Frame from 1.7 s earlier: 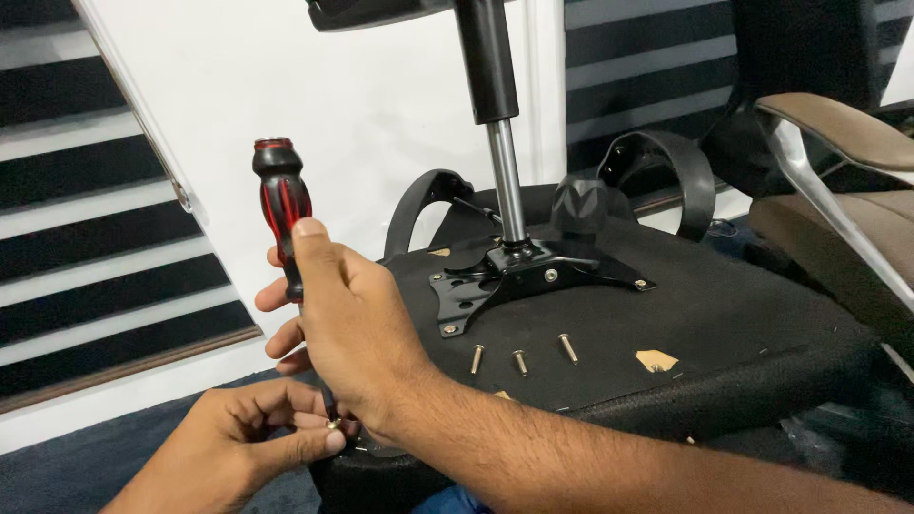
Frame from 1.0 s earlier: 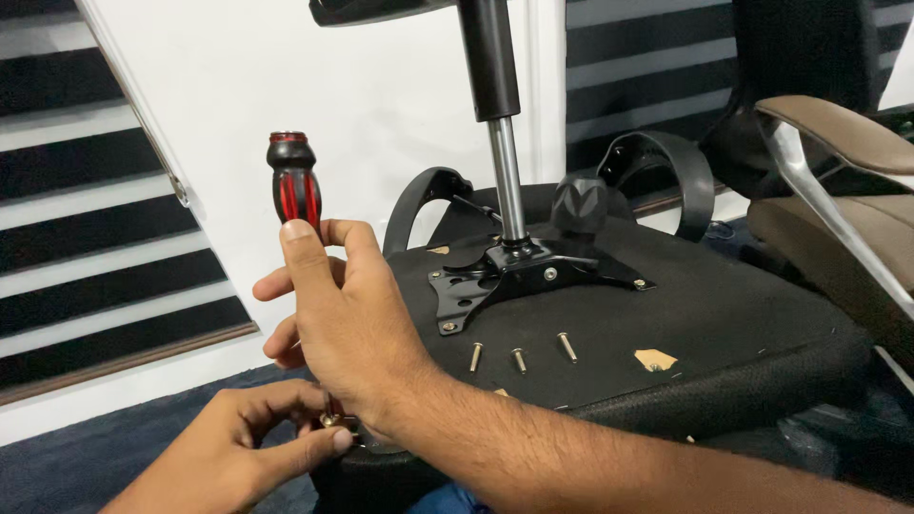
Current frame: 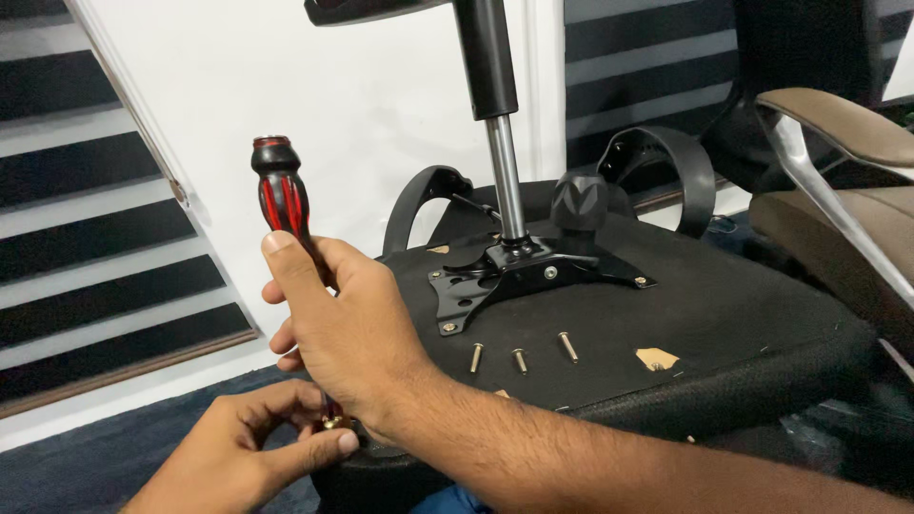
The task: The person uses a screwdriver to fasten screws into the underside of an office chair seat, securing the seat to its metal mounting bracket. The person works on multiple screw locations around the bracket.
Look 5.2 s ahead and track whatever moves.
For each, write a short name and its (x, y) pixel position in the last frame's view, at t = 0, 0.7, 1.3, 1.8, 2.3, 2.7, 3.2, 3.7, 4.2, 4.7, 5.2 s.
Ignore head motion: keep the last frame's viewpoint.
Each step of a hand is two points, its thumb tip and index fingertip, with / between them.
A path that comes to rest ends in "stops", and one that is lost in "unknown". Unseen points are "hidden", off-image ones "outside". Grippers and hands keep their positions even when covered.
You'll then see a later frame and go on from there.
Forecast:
red and black screwdriver: (287, 214) (298, 212) (276, 213) (278, 211) (306, 210) (308, 210) (320, 206) (325, 213) (344, 218) (361, 207) (356, 192)
left hand: (340, 444)/(339, 427) (335, 439)/(327, 436) (339, 438)/(349, 424) (337, 438)/(327, 435) (346, 436)/(322, 437) (342, 440)/(329, 432) (331, 444)/(330, 435) (335, 452)/(330, 440) (359, 435)/(367, 408) (381, 409)/(377, 385) (391, 389)/(376, 395)
right hand: (275, 241)/(275, 276) (272, 245)/(279, 258) (269, 247)/(293, 246) (260, 253)/(279, 260) (282, 241)/(312, 240) (304, 233)/(294, 253) (308, 228)/(301, 252) (290, 238)/(323, 240) (318, 235)/(327, 254) (338, 221)/(345, 236) (334, 208)/(342, 225)

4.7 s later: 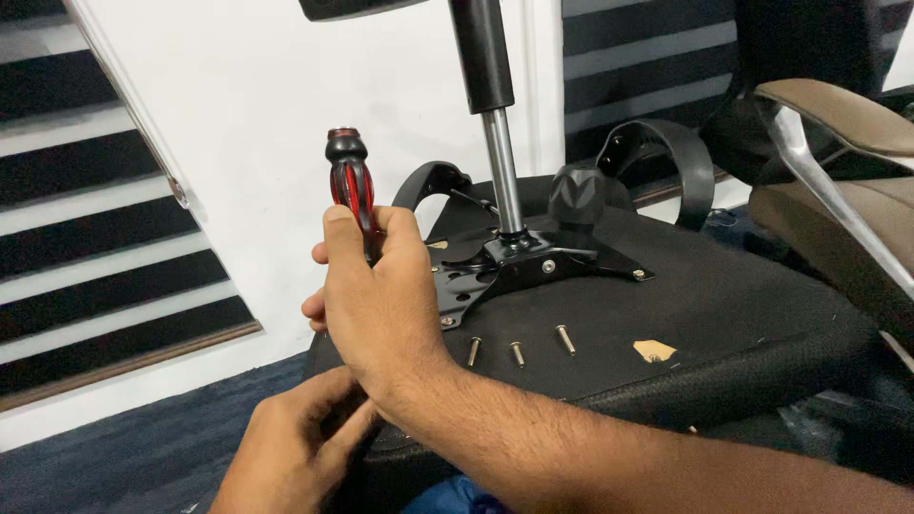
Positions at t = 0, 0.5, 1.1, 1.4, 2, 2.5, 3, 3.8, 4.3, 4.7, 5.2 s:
red and black screwdriver: (356, 200) (350, 185) (545, 102) (714, 140) (618, 151) (500, 175) (467, 191) (415, 186) (412, 192) (429, 190) (413, 193)
left hand: (379, 403)/(375, 379) (389, 383)/(374, 389) (468, 326)/(446, 332) (476, 307)/(448, 290) (490, 328)/(449, 287) (473, 338)/(433, 338) (449, 317)/(442, 310) (448, 315)/(433, 318) (452, 317)/(442, 314) (451, 317)/(439, 312) (444, 317)/(438, 314)
right hand: (332, 214)/(340, 229) (328, 200)/(336, 218) (529, 121)/(523, 125) (692, 142)/(676, 155) (587, 153)/(597, 159) (479, 188)/(484, 182) (446, 206)/(454, 205) (418, 201)/(403, 209) (426, 192)/(421, 214) (442, 187)/(433, 211) (434, 197)/(409, 230)

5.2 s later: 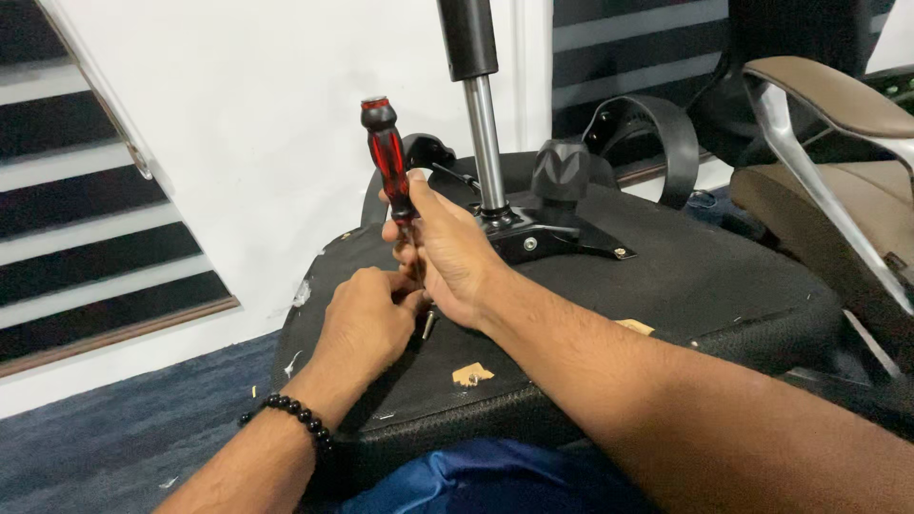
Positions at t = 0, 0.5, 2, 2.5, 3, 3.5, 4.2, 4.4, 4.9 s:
red and black screwdriver: (390, 166) (414, 160) (414, 160) (398, 161) (400, 160) (397, 161) (407, 158) (419, 158) (418, 159)
right hand: (412, 170)/(386, 205) (405, 179)/(410, 198) (410, 193)/(418, 204) (402, 196)/(406, 202) (404, 195)/(410, 202) (396, 203)/(411, 202) (407, 193)/(413, 202) (403, 196)/(414, 206) (412, 198)/(427, 196)

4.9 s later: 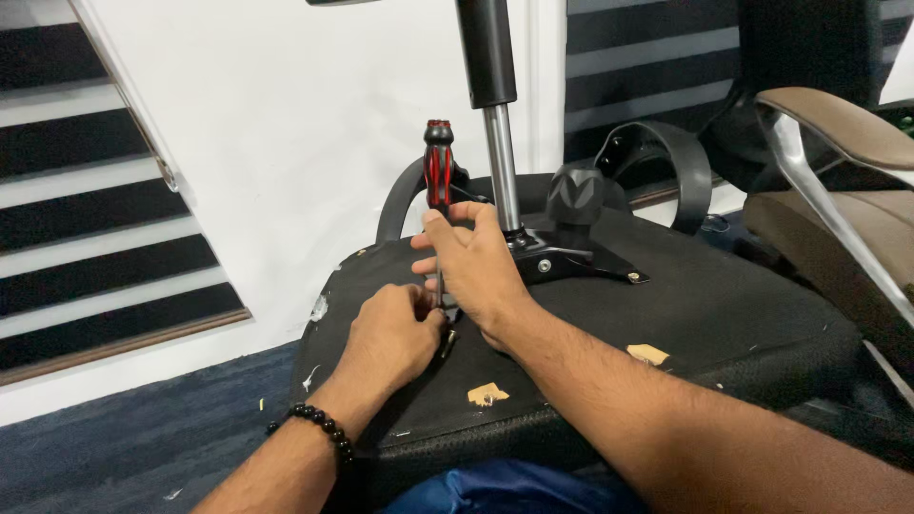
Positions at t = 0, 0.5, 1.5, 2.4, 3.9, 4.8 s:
red and black screwdriver: (438, 181) (440, 182) (424, 181) (419, 180) (450, 179) (434, 178)

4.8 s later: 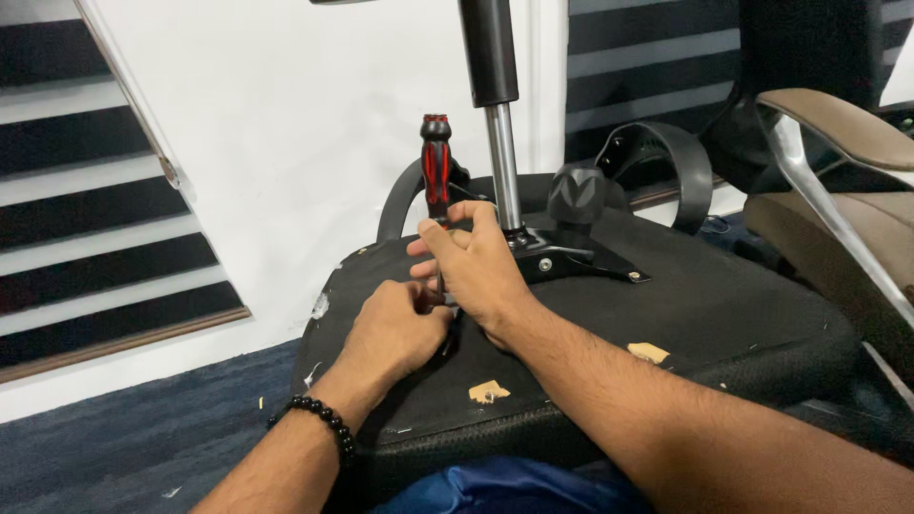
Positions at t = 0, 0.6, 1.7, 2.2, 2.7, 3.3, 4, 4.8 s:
right hand: (425, 224)/(442, 218) (425, 224)/(445, 217) (428, 221)/(441, 217) (438, 212)/(446, 218) (449, 210)/(436, 219) (439, 212)/(429, 221) (422, 224)/(441, 217) (436, 212)/(445, 215)

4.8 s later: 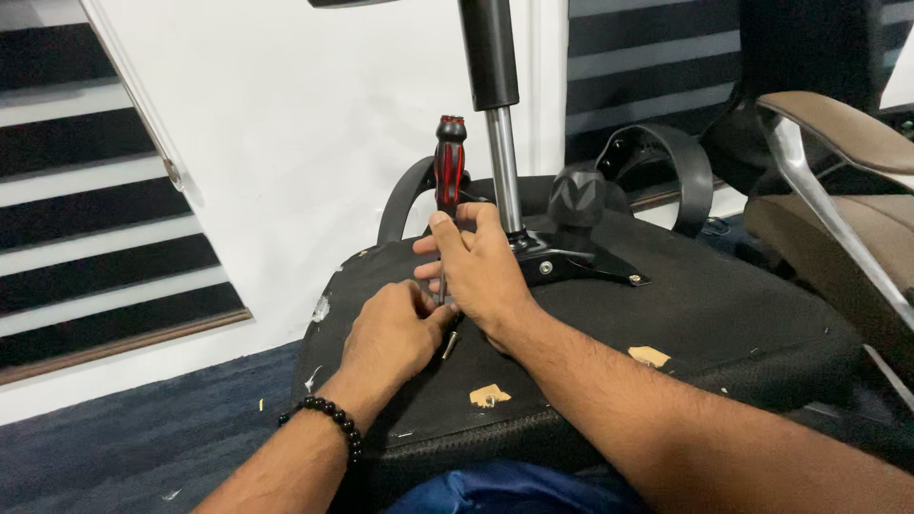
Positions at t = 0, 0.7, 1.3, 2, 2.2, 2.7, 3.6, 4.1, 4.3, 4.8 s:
left hand: (453, 311)/(427, 324) (450, 315)/(431, 322) (445, 313)/(432, 318) (447, 312)/(437, 308) (445, 313)/(435, 315) (452, 308)/(429, 321) (454, 309)/(427, 325) (442, 314)/(433, 304) (442, 315)/(440, 310) (451, 313)/(433, 320)

